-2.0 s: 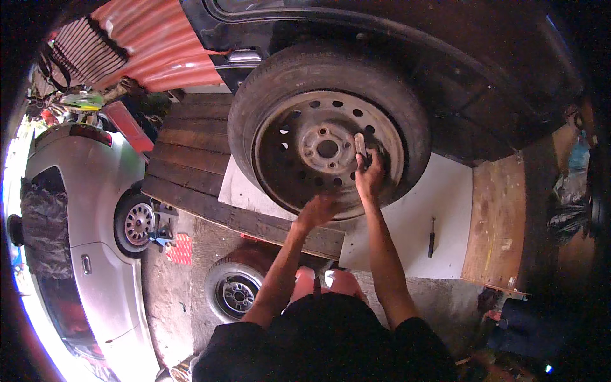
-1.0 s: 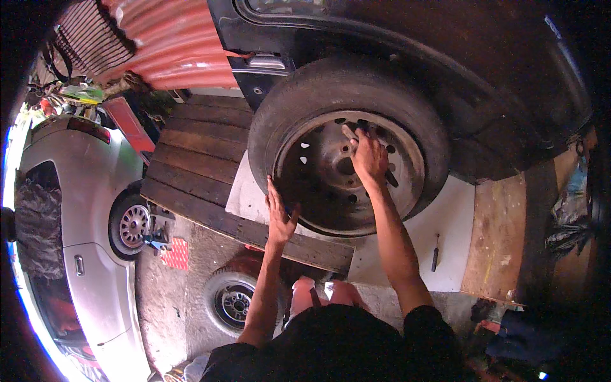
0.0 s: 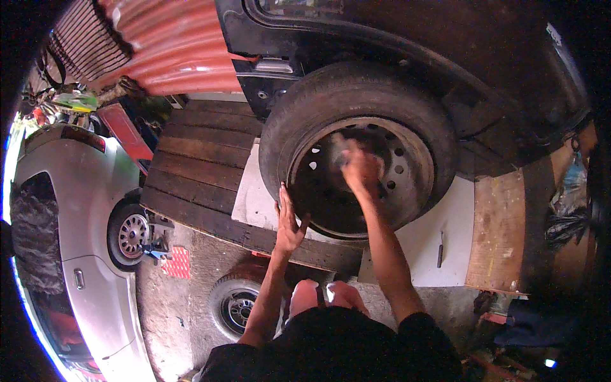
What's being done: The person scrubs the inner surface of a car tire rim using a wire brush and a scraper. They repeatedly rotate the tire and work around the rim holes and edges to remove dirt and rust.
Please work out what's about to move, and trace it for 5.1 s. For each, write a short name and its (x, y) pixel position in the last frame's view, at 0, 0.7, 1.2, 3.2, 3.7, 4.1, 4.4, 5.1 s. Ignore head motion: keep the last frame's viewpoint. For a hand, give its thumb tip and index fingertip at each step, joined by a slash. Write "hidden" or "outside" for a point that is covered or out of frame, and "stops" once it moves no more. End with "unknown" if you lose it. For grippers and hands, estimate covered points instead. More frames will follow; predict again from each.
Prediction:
wooden-handled wire brush: (349, 155) (383, 153) (375, 149) (340, 171) (371, 153) (381, 161) (380, 193) (369, 216)
left hand: (309, 213)/(283, 186) (305, 217)/(281, 189) (306, 214)/(282, 188) (308, 219)/(285, 194) (320, 225)/(321, 194) (319, 228)/(323, 199) (321, 226)/(326, 197) (321, 249)/(321, 226)
right hand: (346, 160)/(348, 148) (376, 151)/(378, 139) (365, 145)/(366, 134) (331, 174)/(325, 167) (368, 159)/(368, 138) (376, 164)/(385, 150) (376, 196)/(385, 183) (370, 224)/(374, 212)

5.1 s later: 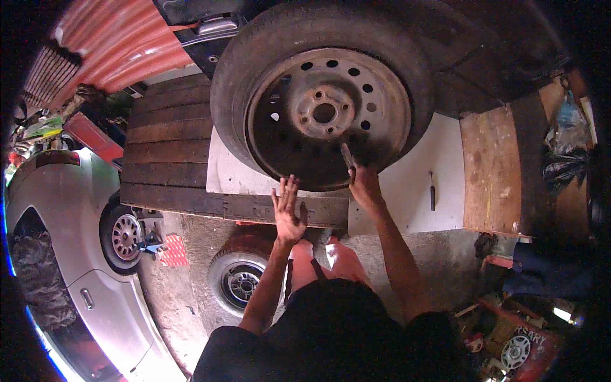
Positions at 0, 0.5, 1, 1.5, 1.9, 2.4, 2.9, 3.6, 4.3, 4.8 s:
wooden-handled wire brush: (349, 162) (342, 165) (336, 159) (331, 163) (339, 154) (361, 161) (338, 172) (289, 141) (371, 139) (339, 145)
left hand: (302, 205)/(297, 180) (291, 218)/(281, 196) (310, 246)/(290, 230) (323, 249)/(303, 236) (317, 256)/(295, 245) (313, 252)/(291, 238) (291, 247)/(272, 232) (259, 219)/(244, 200) (281, 223)/(268, 204) (292, 245)/(278, 229)
right hand: (352, 170)/(355, 157) (348, 180)/(344, 154) (342, 164)/(338, 153) (339, 169)/(332, 159) (340, 158)/(335, 149) (354, 163)/(357, 157) (344, 163)/(339, 177) (291, 143)/(290, 153) (371, 146)/(378, 139) (346, 155)/(344, 140)

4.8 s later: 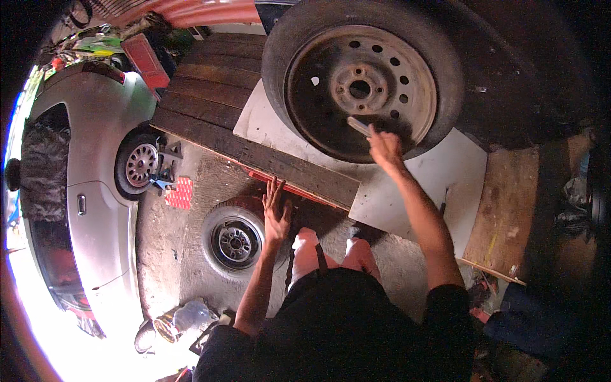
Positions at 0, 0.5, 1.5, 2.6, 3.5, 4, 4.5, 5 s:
wooden-handled wire brush: (366, 131) (344, 132) (351, 124) (335, 136) (347, 134) (345, 121) (355, 143) (318, 141)
left hand: (290, 201)/(283, 181) (327, 229)/(309, 214) (328, 280)/(306, 273) unknown
right hand: (369, 141)/(372, 127) (348, 140)/(350, 127) (350, 134)/(352, 130) (332, 144)/(337, 139) (343, 145)/(351, 138) (342, 136)/(350, 127) (354, 157)/(359, 156) (316, 141)/(314, 147)

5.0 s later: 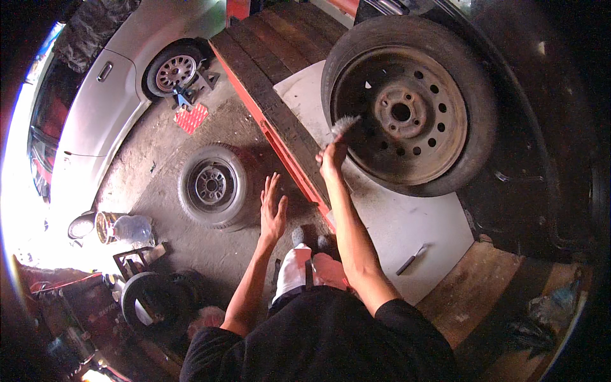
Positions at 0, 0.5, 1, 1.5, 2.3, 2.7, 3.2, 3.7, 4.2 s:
wooden-handled wire brush: (339, 136) (342, 140) (405, 155) (359, 152) (344, 150) (347, 143) (351, 150) (348, 133) (341, 117)
left hand: (287, 196)/(278, 175) (297, 190)/(289, 168) (299, 191)/(293, 170) (285, 204)/(277, 184) (287, 224)/(273, 204) unknown
right hand: (337, 134)/(333, 139) (332, 140)/(339, 145) (396, 165)/(402, 162) (357, 162)/(368, 156) (343, 164)/(354, 156) (344, 159)/(353, 152) (350, 164)/(351, 158) (344, 146)/(342, 153) (342, 127)/(336, 135)

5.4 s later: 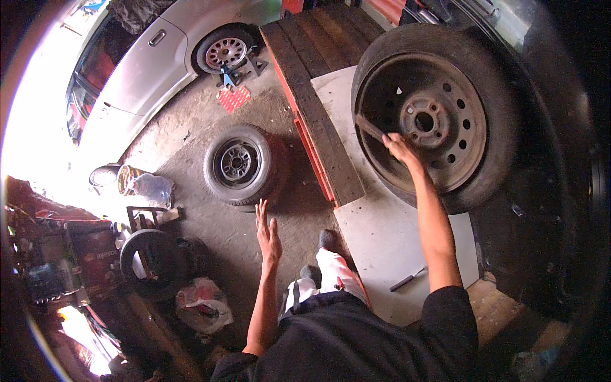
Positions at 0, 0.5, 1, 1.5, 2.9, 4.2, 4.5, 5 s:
wooden-handled wire brush: (375, 132) (342, 145) (357, 132) (361, 152) (359, 124) (401, 177) (401, 177) (395, 173)
right hand: (381, 135)/(390, 143) (347, 152)/(344, 167) (355, 140)/(353, 149) (353, 163)/(351, 165) (356, 133)/(354, 145) (401, 182)/(389, 192) (398, 179)/(390, 181) (392, 175)/(382, 180)

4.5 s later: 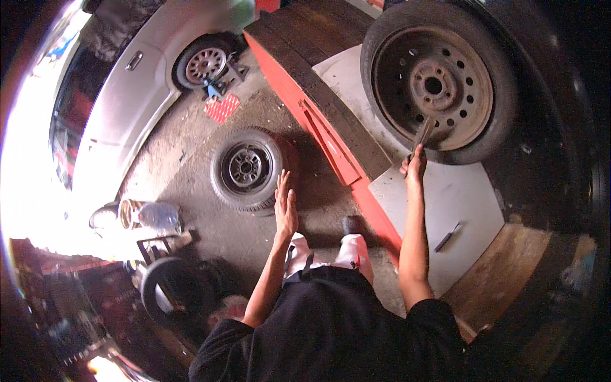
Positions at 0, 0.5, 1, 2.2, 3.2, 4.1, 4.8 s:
wooden-handled wire brush: (422, 139) (415, 138) (414, 142) (394, 128) (400, 137) (435, 166) (415, 128)
left hand: (293, 190)/(289, 173) (266, 159)/(270, 143) (295, 135)/(303, 121) (372, 90)/(383, 86) (366, 90)/(382, 77) (368, 95)/(383, 84) (340, 125)/(343, 108)
right hand: (420, 142)/(412, 146) (413, 140)/(403, 147) (407, 142)/(397, 148) (390, 130)/(397, 133) (395, 134)/(403, 137) (430, 168)/(439, 160) (411, 140)/(418, 131)

